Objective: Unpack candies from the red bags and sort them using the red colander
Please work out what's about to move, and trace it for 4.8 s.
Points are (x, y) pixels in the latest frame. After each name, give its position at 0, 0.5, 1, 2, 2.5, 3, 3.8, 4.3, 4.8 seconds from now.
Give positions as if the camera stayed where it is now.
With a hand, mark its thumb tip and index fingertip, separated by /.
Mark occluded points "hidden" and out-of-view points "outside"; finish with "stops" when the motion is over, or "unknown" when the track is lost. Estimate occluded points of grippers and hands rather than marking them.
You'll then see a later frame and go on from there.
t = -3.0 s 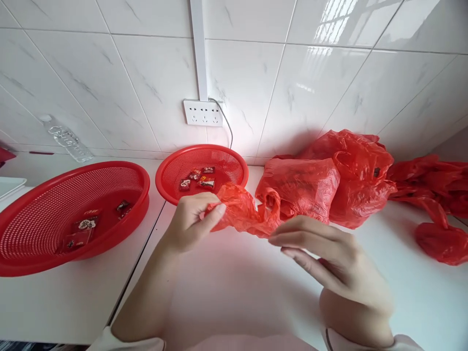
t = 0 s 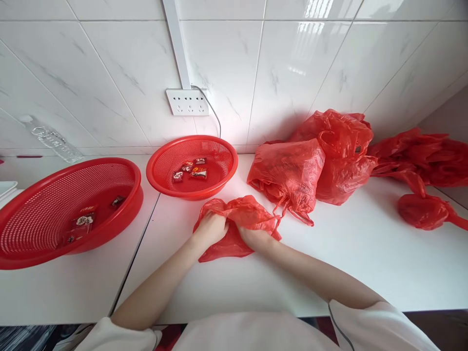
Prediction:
red plastic bag: (235, 228) (215, 232) (219, 226) (227, 218) stops
small red colander: (192, 167) (192, 167) (192, 167) (210, 158) (224, 157) (234, 164) (194, 151) (197, 152) (201, 156)
small orange-red candy: (188, 166) (188, 166) (188, 166) (188, 166) (188, 166) (226, 206) (234, 183) (238, 179) (239, 188)
left hand: (227, 221)/(229, 219) (189, 241)/(214, 215) (203, 219)/(210, 208) (190, 204)/(193, 200) (197, 206)/(202, 203) (202, 209)/(206, 207) (189, 203)/(191, 201) (189, 203)/(193, 199) (190, 203)/(195, 199)

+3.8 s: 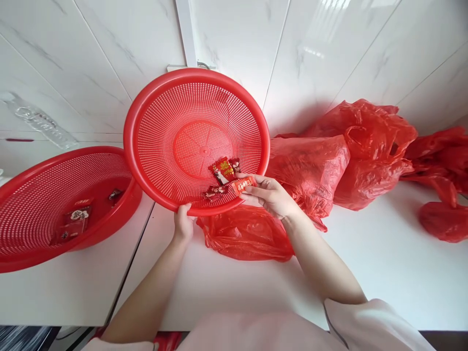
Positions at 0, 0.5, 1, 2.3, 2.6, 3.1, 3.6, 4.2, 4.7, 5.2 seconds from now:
small red colander: (197, 142) (200, 143) (204, 147) (205, 154) (204, 154) (203, 153) (213, 152) (218, 154) (217, 154) (213, 156)
small orange-red candy: (243, 183) (248, 179) (250, 191) (243, 219) (312, 229) (271, 219) (247, 225) stops
dark red candy with white label: (217, 189) (217, 189) (217, 189) (217, 189) (217, 189) (217, 189) (217, 189) (224, 199) (236, 184) (248, 181)
right hand: (247, 190)/(239, 177) (249, 181)/(249, 183) (243, 194)/(249, 208) (250, 220)/(236, 210) (284, 215)/(295, 223) (275, 206)/(266, 208) (241, 203)/(234, 201) (225, 223)/(222, 203) (240, 183)/(231, 181) (250, 183)/(242, 164)

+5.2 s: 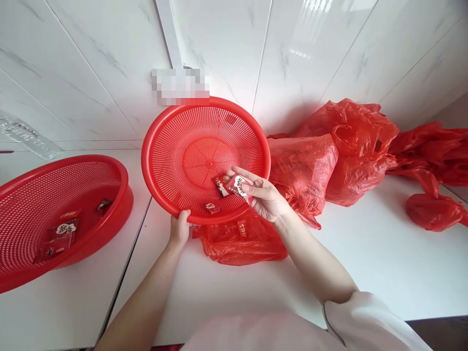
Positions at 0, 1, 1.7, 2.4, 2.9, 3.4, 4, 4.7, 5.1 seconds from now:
small red colander: (205, 160) (214, 159) (213, 160) (214, 159) (214, 159) (213, 160) (213, 160) (224, 160) (221, 160)
dark red candy with white label: (239, 186) (243, 233) stops
dark red candy with white label: (211, 208) (211, 208) (238, 185) (239, 184) (256, 173) (250, 179) (248, 178) (260, 242) (260, 242)
dark red candy with white label: (234, 179) (234, 179) hidden hidden hidden hidden hidden hidden (237, 199)
left hand: (190, 209)/(192, 206) (196, 213)/(200, 218) (194, 212)/(200, 216) (193, 212)/(197, 213) (194, 212)/(197, 215) (194, 212)/(197, 214) (193, 212)/(197, 215) (199, 214)/(203, 218) (197, 214)/(202, 218)
right hand: (243, 187)/(235, 168) (219, 223)/(213, 198) (244, 183)/(236, 176) (246, 188)/(242, 169) (249, 178)/(248, 175) (240, 189)/(239, 180) (241, 191)/(241, 177) (242, 196)/(240, 178) (237, 198)/(236, 192)

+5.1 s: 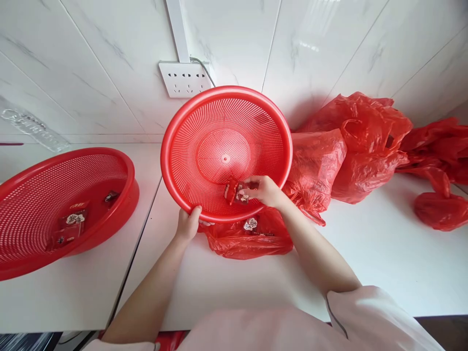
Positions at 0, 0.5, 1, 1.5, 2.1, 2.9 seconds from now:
red bride-and-groom snack packet: (231, 191) (231, 191) (231, 191) (231, 191) (238, 207) (253, 192)
dark red candy with white label: (243, 193) (252, 190) (275, 219) (255, 230) stops
right hand: (242, 193)/(241, 187) (258, 177)/(255, 177) (280, 196)/(277, 197) (270, 210)/(260, 218) (237, 214)/(229, 208) (254, 180)/(260, 191)

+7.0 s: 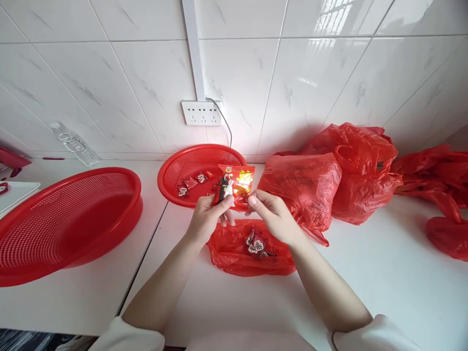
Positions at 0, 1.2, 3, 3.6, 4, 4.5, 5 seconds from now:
red plastic bag: (250, 249) (250, 249) (250, 249) (248, 252) (234, 225) (228, 220) (243, 219)
red bride-and-groom snack packet: (235, 186) (258, 202) (253, 234) (244, 239) hidden hidden hidden
right hand: (248, 200)/(246, 209) (265, 187)/(256, 203) (256, 245)/(249, 230) (291, 241)/(289, 243) (307, 188)/(309, 187) (274, 205)/(265, 192) (299, 187)/(306, 176)

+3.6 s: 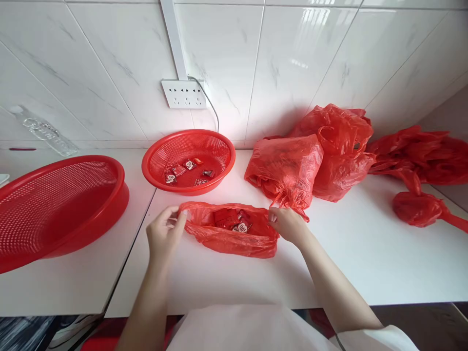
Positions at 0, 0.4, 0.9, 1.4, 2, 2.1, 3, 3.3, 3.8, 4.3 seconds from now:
red plastic bag: (231, 229) (207, 197) (207, 197) (216, 190) (217, 223) (219, 221) (219, 203) (218, 209) (222, 202) (246, 190)
left hand: (187, 211)/(186, 212) (132, 157)/(138, 159) (172, 160)/(171, 149) (185, 159)/(182, 144) (226, 169)/(236, 181) (225, 167)/(238, 179) (226, 178)/(239, 154) (227, 175)/(234, 145) (210, 166)/(223, 148) (185, 162)/(202, 165)
right hand: (274, 220)/(272, 221) (283, 166)/(286, 165) (255, 185)/(248, 173) (271, 161)/(277, 149) (237, 183)/(236, 174) (242, 182)/(242, 175) (234, 168)/(223, 159) (232, 176)/(222, 169) (260, 154)/(258, 182) (341, 138)/(323, 165)

